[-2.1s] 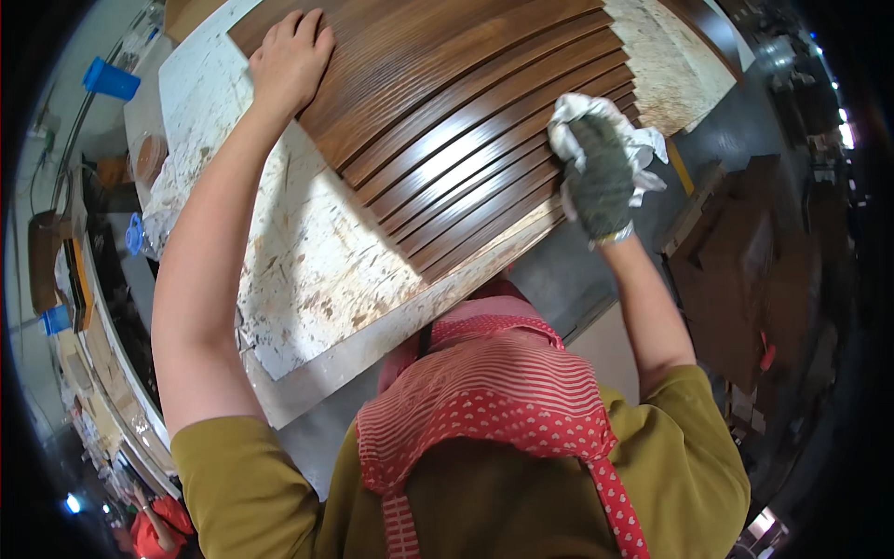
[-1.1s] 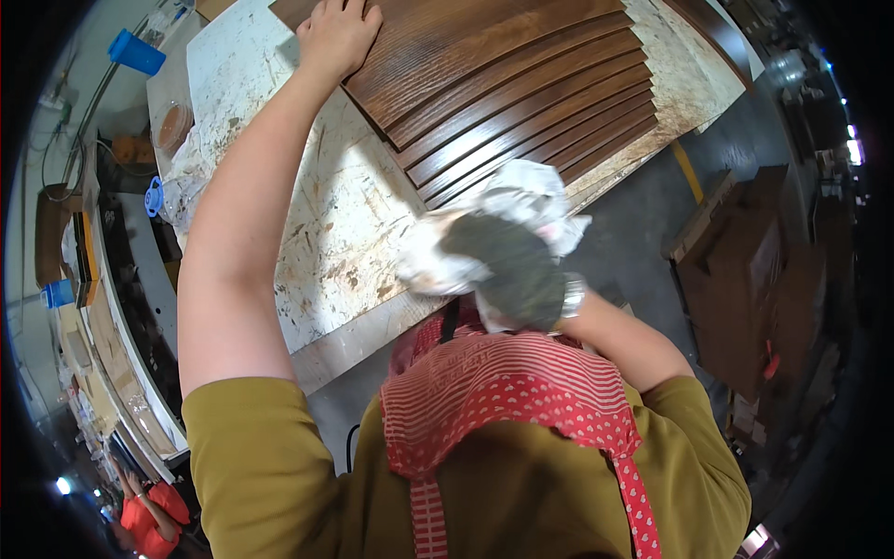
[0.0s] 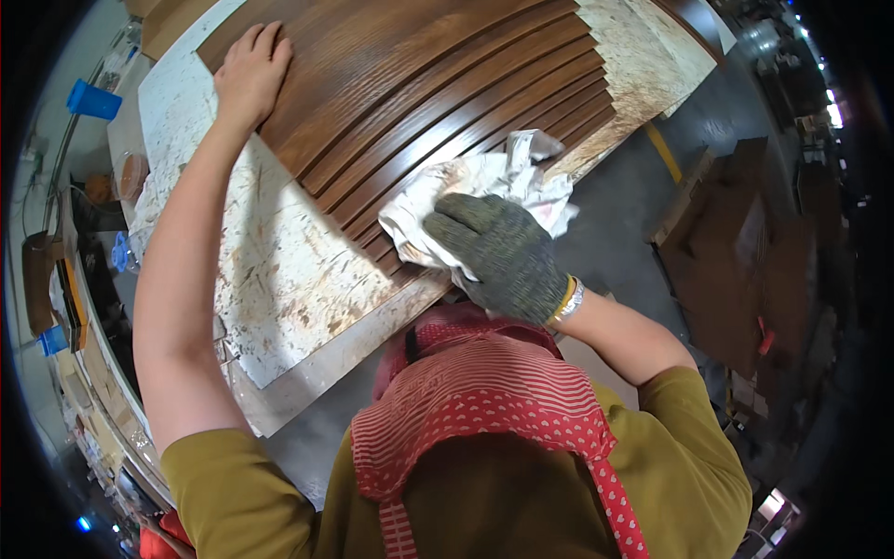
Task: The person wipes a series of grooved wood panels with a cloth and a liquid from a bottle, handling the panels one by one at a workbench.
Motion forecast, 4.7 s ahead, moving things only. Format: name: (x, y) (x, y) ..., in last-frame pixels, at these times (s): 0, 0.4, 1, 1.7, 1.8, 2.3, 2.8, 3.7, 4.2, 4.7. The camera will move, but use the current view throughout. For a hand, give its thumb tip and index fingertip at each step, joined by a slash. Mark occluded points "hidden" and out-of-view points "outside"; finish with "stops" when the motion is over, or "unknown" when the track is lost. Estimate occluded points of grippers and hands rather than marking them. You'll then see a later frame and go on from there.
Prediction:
stained white cloth: (472, 196) (660, 115) (604, 135) (461, 255) (430, 287) (573, 149) (587, 140) (563, 190) (522, 220) (518, 208)
right hand: (453, 264)/(428, 227) (639, 112)/(628, 93) (566, 161)/(565, 128) (407, 300)/(399, 271) (403, 331)/(379, 320) (554, 176)/(544, 147) (577, 166)/(570, 130) (520, 226)/(520, 186) (498, 242)/(498, 201) (507, 251)/(492, 218)

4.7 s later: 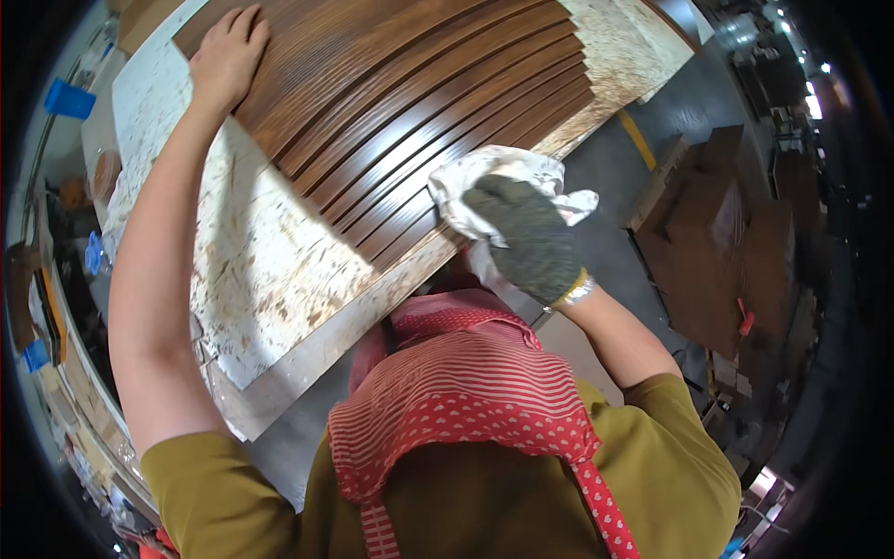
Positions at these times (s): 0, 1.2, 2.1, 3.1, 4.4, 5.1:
stained white cloth: (500, 189) (636, 110) (566, 120) (492, 191) (476, 175) (488, 190)
right hand: (490, 233)/(473, 199) (631, 116)/(620, 95) (541, 162)/(517, 128) (450, 232)/(437, 202) (447, 193)/(423, 160) (470, 174)/(452, 138)

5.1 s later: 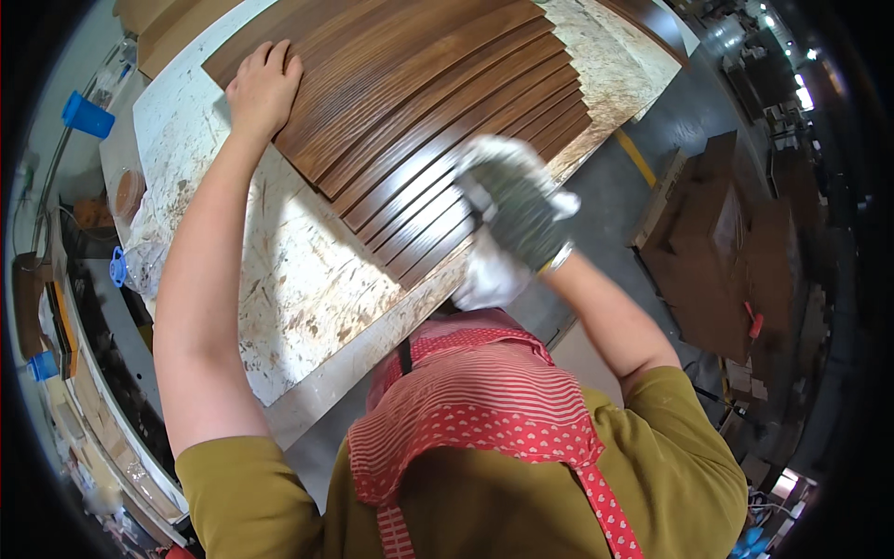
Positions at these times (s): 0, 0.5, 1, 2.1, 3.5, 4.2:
stained white cloth: (503, 210) (604, 138) (625, 121) (594, 54) (611, 64) (611, 64)
small sanding block: hidden hidden hidden hidden (381, 166) (561, 148)
left hand: (293, 59)/(281, 41) (282, 70)/(272, 51) (272, 72)/(267, 51) (232, 111)/(218, 110) (330, 299)/(337, 282) (346, 97)/(337, 74)
right hand: (486, 197)/(468, 166) (593, 109)/(588, 92) (617, 107)/(609, 90) (576, 67)/(571, 46) (403, 170)/(370, 169) (570, 162)/(578, 130)

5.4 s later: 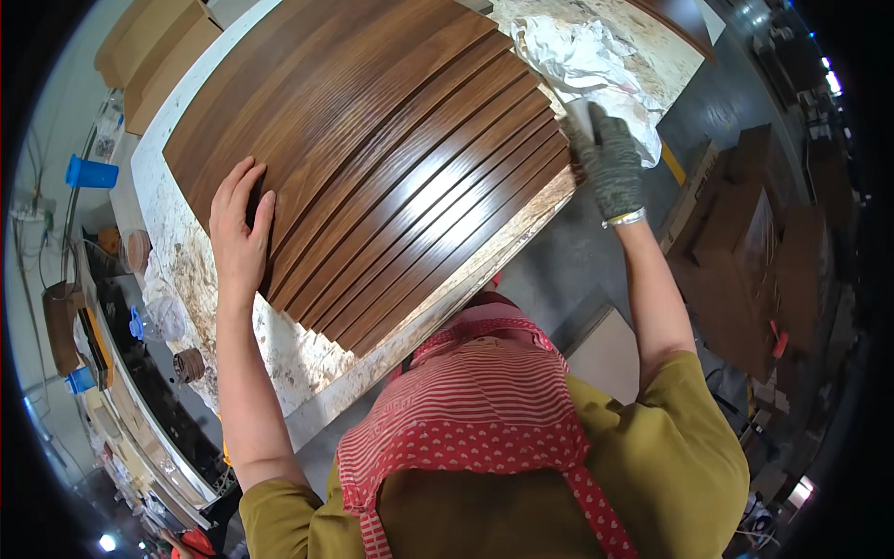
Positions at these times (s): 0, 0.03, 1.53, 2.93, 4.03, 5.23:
stained white cloth: (590, 73) (590, 73) (590, 73) (572, 107) (586, 138) (633, 92)
small sanding block: (580, 123) (586, 119) (229, 398) hidden hidden hidden
left hand: (269, 196)/(259, 169) (269, 196)/(259, 170) (327, 421)/(324, 405) (279, 165)/(268, 134) unknown
right hand: (577, 137)/(589, 109) (585, 130)/(598, 105) (248, 391)/(250, 373) (580, 117)/(575, 95) (590, 133)/(598, 101) (630, 46)/(633, 29)

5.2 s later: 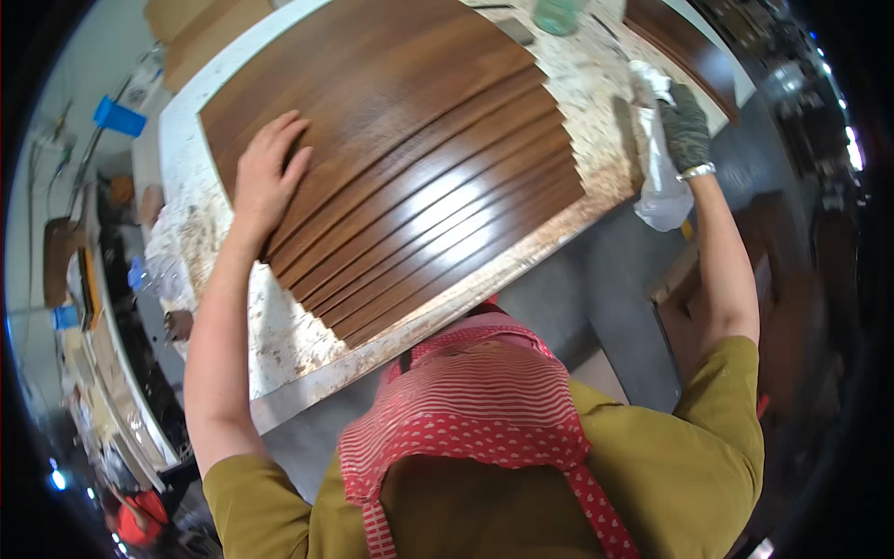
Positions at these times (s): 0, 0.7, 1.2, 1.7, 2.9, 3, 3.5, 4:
stained white cloth: (657, 147) (614, 101) stops
stack of brown wood panels: (394, 157) (394, 157) (361, 141) (409, 167) (444, 185) (478, 175) (421, 177) (425, 174)
left hand: (306, 150)/(302, 123) (190, 76)/(209, 81) (296, 58)/(294, 85) (312, 93)/(309, 125) (227, 144)/(252, 137) (223, 190)/(247, 177) (288, 300)/(301, 277) (317, 315)/(327, 331)
right hand: (663, 102)/(669, 86) outside (342, 30)/(336, 34) (368, 63)/(379, 50) (644, 225)/(647, 206) (659, 178)/(657, 167) (605, 143)/(597, 114) (619, 129)/(599, 103)

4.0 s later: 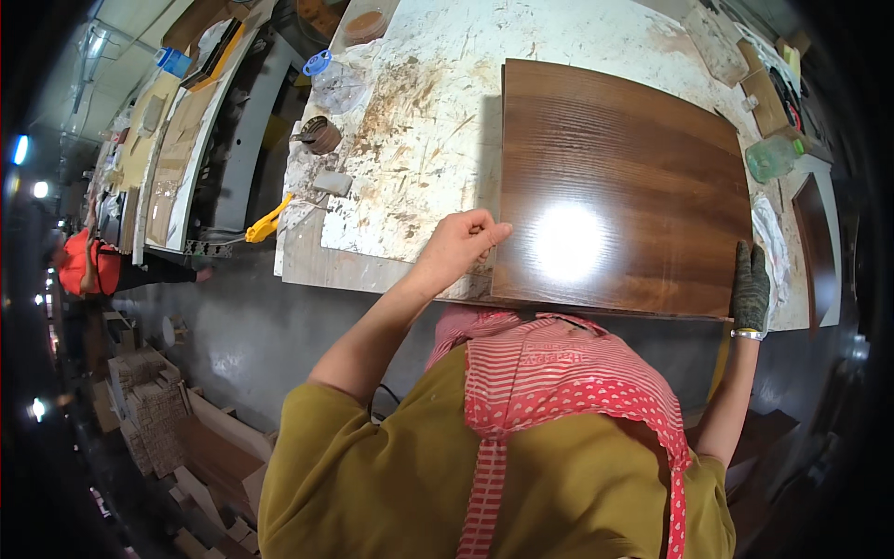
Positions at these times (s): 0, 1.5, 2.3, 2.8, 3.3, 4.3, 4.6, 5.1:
stained white cloth: (771, 249) (767, 245) (789, 264) (796, 266) (814, 271) (778, 256) (778, 255) (771, 254)
stack of brown wood panels: (626, 193) (630, 202) (672, 180) stops
left hand: (508, 223)/(494, 243) (477, 208)/(467, 226) (545, 140)/(547, 140) (814, 208)/(809, 206) (854, 247)/(848, 256) (709, 119)/(705, 114) stops
right hand: (750, 267)/(751, 240) (768, 253)/(783, 241) (804, 270)/(795, 255) (801, 299)/(794, 284) (787, 300)/(778, 278) (773, 269)/(774, 265) stops

